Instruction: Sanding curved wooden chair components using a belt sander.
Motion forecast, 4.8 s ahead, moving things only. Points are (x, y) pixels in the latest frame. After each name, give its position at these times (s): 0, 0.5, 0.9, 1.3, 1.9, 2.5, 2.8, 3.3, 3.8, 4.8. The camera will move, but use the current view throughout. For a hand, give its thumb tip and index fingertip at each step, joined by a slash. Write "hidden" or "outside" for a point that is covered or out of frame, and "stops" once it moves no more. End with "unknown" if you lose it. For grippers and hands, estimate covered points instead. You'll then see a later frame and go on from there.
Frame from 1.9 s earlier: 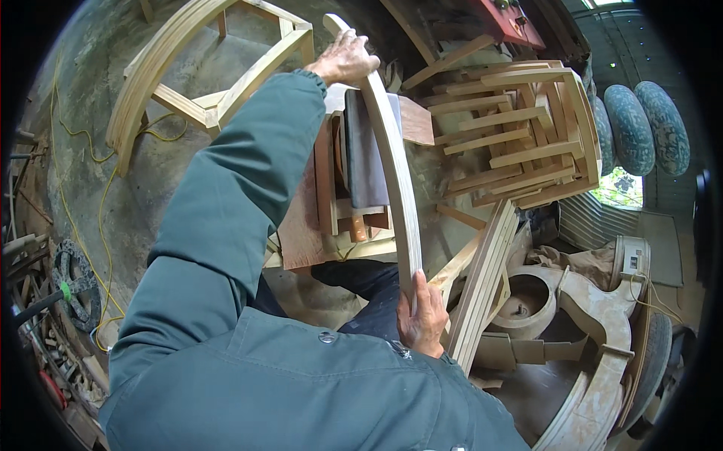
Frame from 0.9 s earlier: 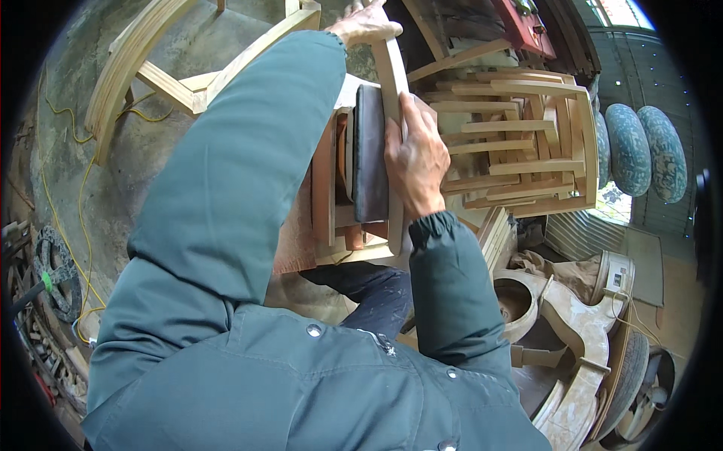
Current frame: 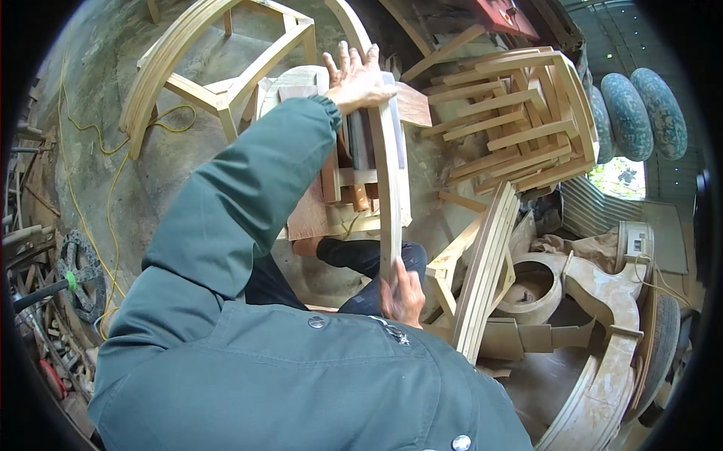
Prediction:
curved wooden chair rail: (387, 152) (389, 187) (381, 166) (386, 99) (392, 53) (379, 100) (386, 136) (385, 146) (391, 112) (512, 309)
left hand: (391, 89)/(369, 46) (399, 128)/(385, 80) (389, 105)/(376, 64) (395, 41)/(375, 7) (391, 23)/outside (379, 45)/(354, 13) (399, 114)/(396, 63) (395, 190)/(398, 148) (409, 75)/(371, 35) (453, 220)/(469, 213)
right hand: (386, 281)/(400, 256) (384, 299)/(399, 282) (371, 282)/(390, 262) (375, 208)/(398, 188) (382, 116)/(406, 95) (380, 193)/(401, 171) (365, 244)/(380, 231) (356, 285)/(361, 275) (383, 225)/(390, 214) (571, 396)/(561, 387)

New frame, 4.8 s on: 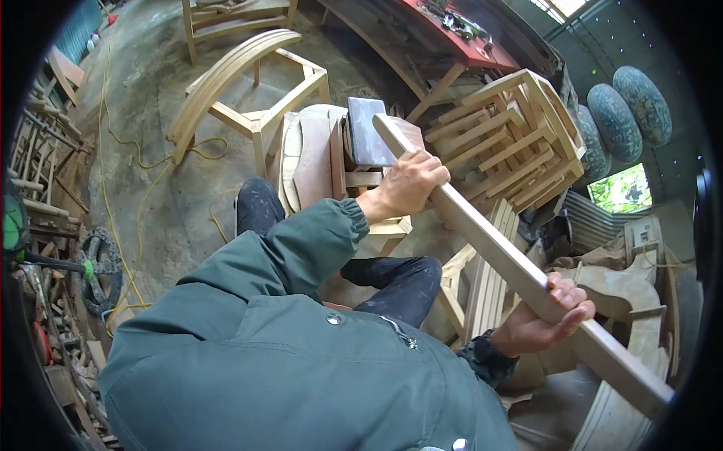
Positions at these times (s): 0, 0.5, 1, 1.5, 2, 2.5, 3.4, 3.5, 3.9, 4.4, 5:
curved wooden chair rail: (491, 242) (477, 210) (486, 110) (470, 137) (439, 236) (473, 226) (482, 217) (513, 209) (533, 226) (516, 174) (439, 192)
left hand: (433, 192)/(443, 181) (423, 168)/(422, 157) (453, 133)/(440, 129) (433, 134)/(428, 124) (404, 197)/(411, 153) (435, 212)/(423, 165) (422, 194)/(434, 173) (445, 186)/(447, 158) (454, 193)/(450, 173) (436, 153)/(433, 138) (407, 145)/(410, 137)
right hand: (584, 316)/(570, 313) (579, 244)/(564, 252) (573, 8)/(573, 17) (483, 129)/(487, 117) (426, 228)/(438, 216) (468, 230)/(481, 216) (537, 303)/(561, 237) (594, 286)/(586, 252) (586, 275)/(605, 245) (568, 211)/(578, 190) (454, 252)/(476, 240)

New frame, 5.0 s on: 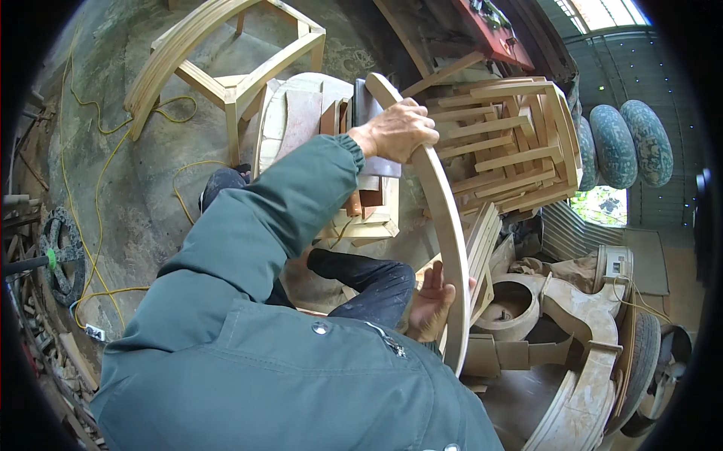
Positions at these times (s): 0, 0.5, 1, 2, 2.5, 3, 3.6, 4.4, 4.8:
curved wooden chair rail: (446, 220) (554, 243) (576, 263) (461, 293) (448, 299) (452, 290) (470, 279) (437, 243) (502, 263)
left hand: (418, 152)/(425, 145) (457, 189)/(458, 169) (462, 264)/(461, 241) (417, 326)/(427, 262) (416, 321)/(418, 274) (395, 234)/(408, 236) (430, 243)/(449, 206) (418, 202)/(427, 164) (452, 206)/(441, 164)
right hand: (451, 289)/(473, 274) (586, 295)/(591, 267) (550, 276)/(565, 235) (470, 273)/(464, 269) (465, 283)/(458, 280) (478, 303)/(474, 293) (470, 306)/(487, 294) (429, 263)/(450, 252) (489, 265)/(509, 250)

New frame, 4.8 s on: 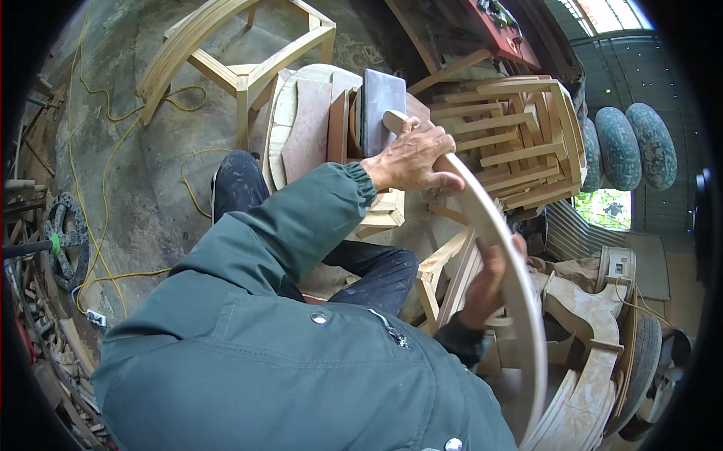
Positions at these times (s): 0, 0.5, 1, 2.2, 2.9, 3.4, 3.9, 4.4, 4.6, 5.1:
curved wooden chair rail: (506, 248) (542, 73) (560, 130) (464, 38) (483, 183) (425, 288) (470, 296) (446, 272) (435, 270) (455, 261)
left hand: (458, 191)/(447, 151) (457, 132)/(446, 107) (443, 113)/(447, 93) (427, 144)/(414, 107) (451, 184)/(433, 162) (423, 196)/(400, 157) (473, 278)/(478, 251) (440, 197)/(420, 148) (420, 180)/(401, 138) (431, 173)/(396, 128)
right hand: (494, 249)/(512, 236) (551, 66)/(540, 61) (542, 120)/(547, 109) (464, 29)/(467, 39) (432, 291)/(444, 280) (433, 363)/(447, 340) (479, 329)/(496, 323) (472, 321)/(479, 323) (464, 329)/(470, 325) (467, 366)/(481, 345)

